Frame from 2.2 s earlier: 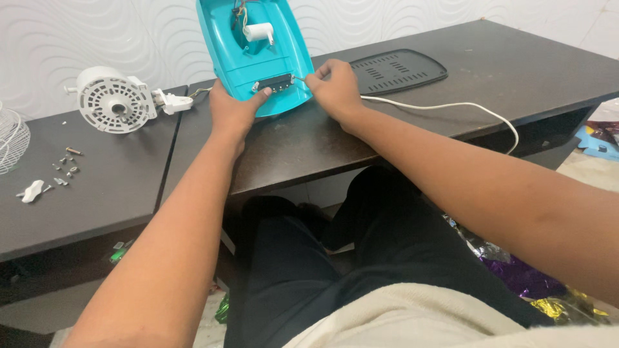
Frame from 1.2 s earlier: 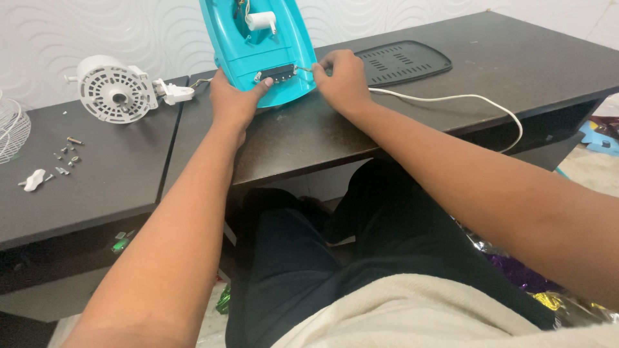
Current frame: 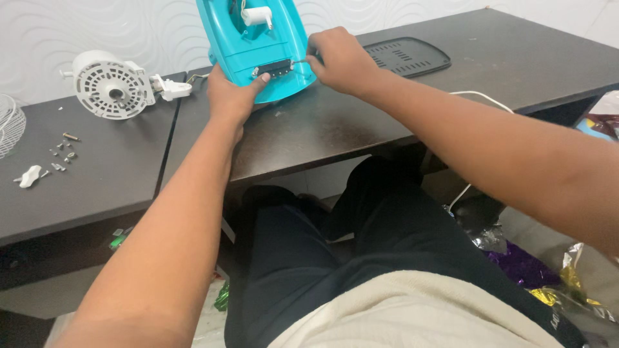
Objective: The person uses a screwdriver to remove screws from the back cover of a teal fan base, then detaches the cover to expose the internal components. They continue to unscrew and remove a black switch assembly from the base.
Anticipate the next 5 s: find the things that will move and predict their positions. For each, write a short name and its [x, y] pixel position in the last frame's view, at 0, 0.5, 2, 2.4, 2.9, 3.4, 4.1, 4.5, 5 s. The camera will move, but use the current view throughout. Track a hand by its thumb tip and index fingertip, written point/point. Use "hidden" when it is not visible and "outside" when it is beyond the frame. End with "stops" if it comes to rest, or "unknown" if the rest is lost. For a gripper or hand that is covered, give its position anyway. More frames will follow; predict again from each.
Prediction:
green-handled screwdriver: [309, 61] [312, 62] [317, 63] [320, 70] [327, 48] [325, 48] [323, 49] [321, 48] [317, 44]
right hand: [309, 61]/[312, 57] [308, 68]/[312, 61] [319, 68]/[322, 63] [321, 79]/[312, 77] [323, 47]/[321, 48] [326, 43]/[325, 44] [325, 46]/[321, 47] [325, 35]/[320, 31] [322, 39]/[327, 20]

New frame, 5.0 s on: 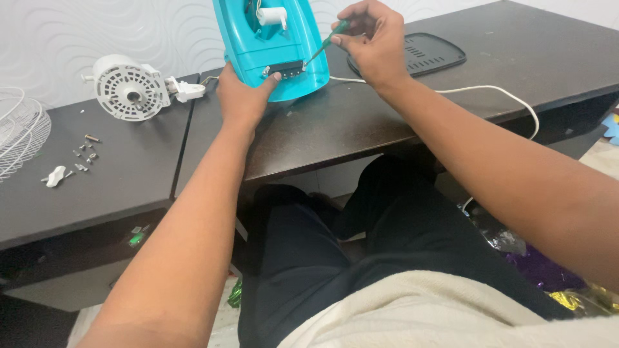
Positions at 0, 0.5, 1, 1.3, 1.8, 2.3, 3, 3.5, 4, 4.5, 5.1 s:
green-handled screwdriver: [328, 42] [330, 41] [333, 45] [323, 62] [325, 61] [330, 62] [329, 60] [331, 65] [336, 59] [334, 58] [327, 57]
right hand: [333, 37]/[337, 17] [335, 24]/[337, 24] [344, 43]/[338, 37] [321, 64]/[326, 63] [332, 67]/[326, 60] [339, 62]/[336, 54] [338, 61]/[332, 58] [337, 72]/[326, 68] [342, 64]/[335, 60] [337, 64]/[330, 59] [329, 54]/[333, 49]

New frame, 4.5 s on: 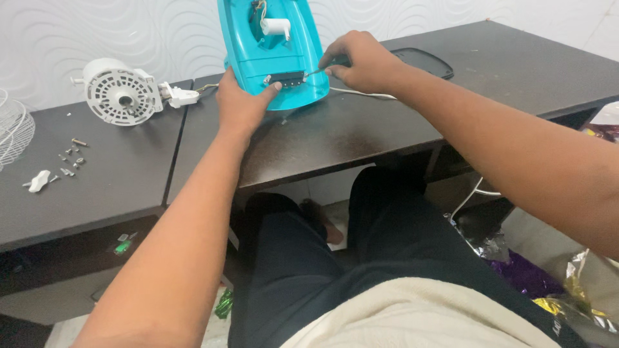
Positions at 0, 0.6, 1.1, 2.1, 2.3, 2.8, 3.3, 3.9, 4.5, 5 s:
green-handled screwdriver: [327, 67] [320, 66] [324, 62] [318, 68] [320, 67] [323, 70] [333, 76] [313, 100] [327, 75] [434, 49]
left hand: [277, 86]/[254, 66] [276, 86]/[252, 66] [277, 86]/[253, 66] [276, 85]/[253, 64] [276, 86]/[253, 65] [277, 86]/[253, 66] [276, 86]/[252, 65] [276, 85]/[250, 64] [271, 72]/[211, 29] [384, 87]/[376, 80]
right hand: [330, 73]/[323, 68] [322, 64]/[326, 59] [333, 66]/[321, 62] [323, 70]/[328, 67] [326, 69]/[327, 66] [332, 77]/[324, 68] [327, 83]/[328, 81] [300, 113]/[302, 100] [311, 88]/[315, 86] [421, 57]/[432, 61]

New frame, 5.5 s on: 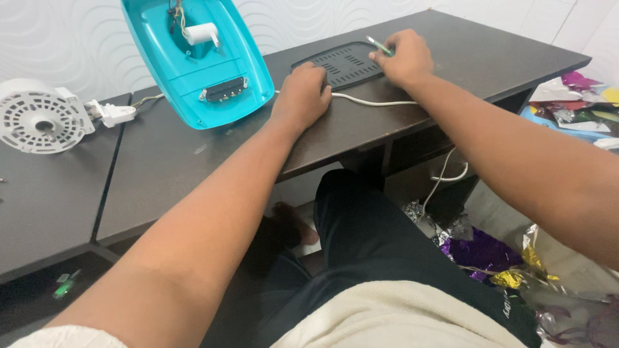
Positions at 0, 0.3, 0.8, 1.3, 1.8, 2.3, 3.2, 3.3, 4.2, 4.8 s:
green-handled screwdriver: [384, 48] [383, 51] [383, 51] [387, 49] [389, 45] [387, 30] [339, 37] [339, 38] [304, 51] [250, 89]
black vented base cover: [346, 65] [341, 63] [338, 64] [348, 61] [347, 61] [340, 64] [315, 74] stops
left hand: [329, 89]/[321, 88] [342, 101]/[340, 92] [330, 89]/[314, 90] [332, 84]/[316, 79] [336, 92]/[320, 80] [340, 94]/[334, 83] [335, 94]/[332, 77] [334, 94]/[332, 78] [292, 61]/[285, 43] [184, 64]/[147, 47]
right hand: [372, 57]/[382, 56] [376, 58]/[388, 54] [375, 59]/[386, 56] [378, 57]/[389, 54] [379, 56]/[390, 54] [372, 42]/[375, 42] [338, 55]/[341, 52] [337, 55]/[340, 49] [299, 38]/[298, 41] [246, 89]/[246, 89]

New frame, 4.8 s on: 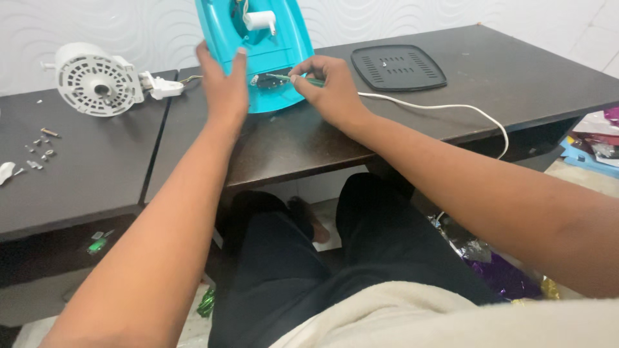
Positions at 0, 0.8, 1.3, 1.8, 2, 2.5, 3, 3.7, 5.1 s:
green-handled screwdriver: [300, 79] [295, 79] [296, 80] [294, 81] [293, 82] [272, 71] stops
left hand: [241, 49]/[209, 30] [249, 69]/[249, 58] [251, 76]/[253, 63] [251, 76]/[248, 60] [250, 78]/[247, 59] [247, 88]/[246, 61] [245, 87]/[247, 61] [248, 81]/[253, 62] [249, 77]/[247, 61]
right hand: [296, 79]/[295, 79] [287, 79]/[285, 75] [285, 79]/[281, 78] [286, 79]/[281, 78] [285, 78]/[287, 81] [276, 67]/[280, 62] [279, 76]/[272, 70] [278, 75]/[271, 71] [275, 67]/[279, 60]

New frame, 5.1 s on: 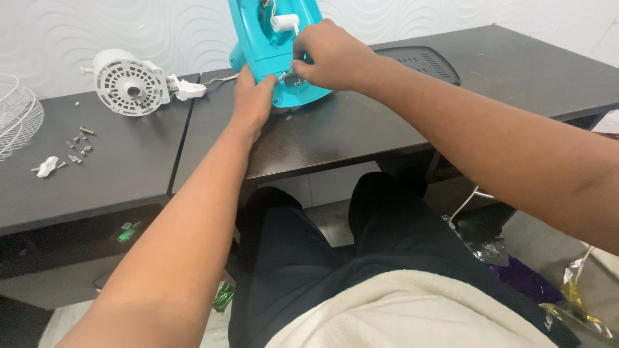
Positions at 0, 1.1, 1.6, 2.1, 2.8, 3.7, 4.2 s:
right hand: [298, 68]/[302, 61] [301, 74]/[300, 70] [300, 80]/[297, 72] [307, 77]/[297, 74] [302, 78]/[301, 73] [300, 77]/[301, 71] [296, 79]/[306, 71]

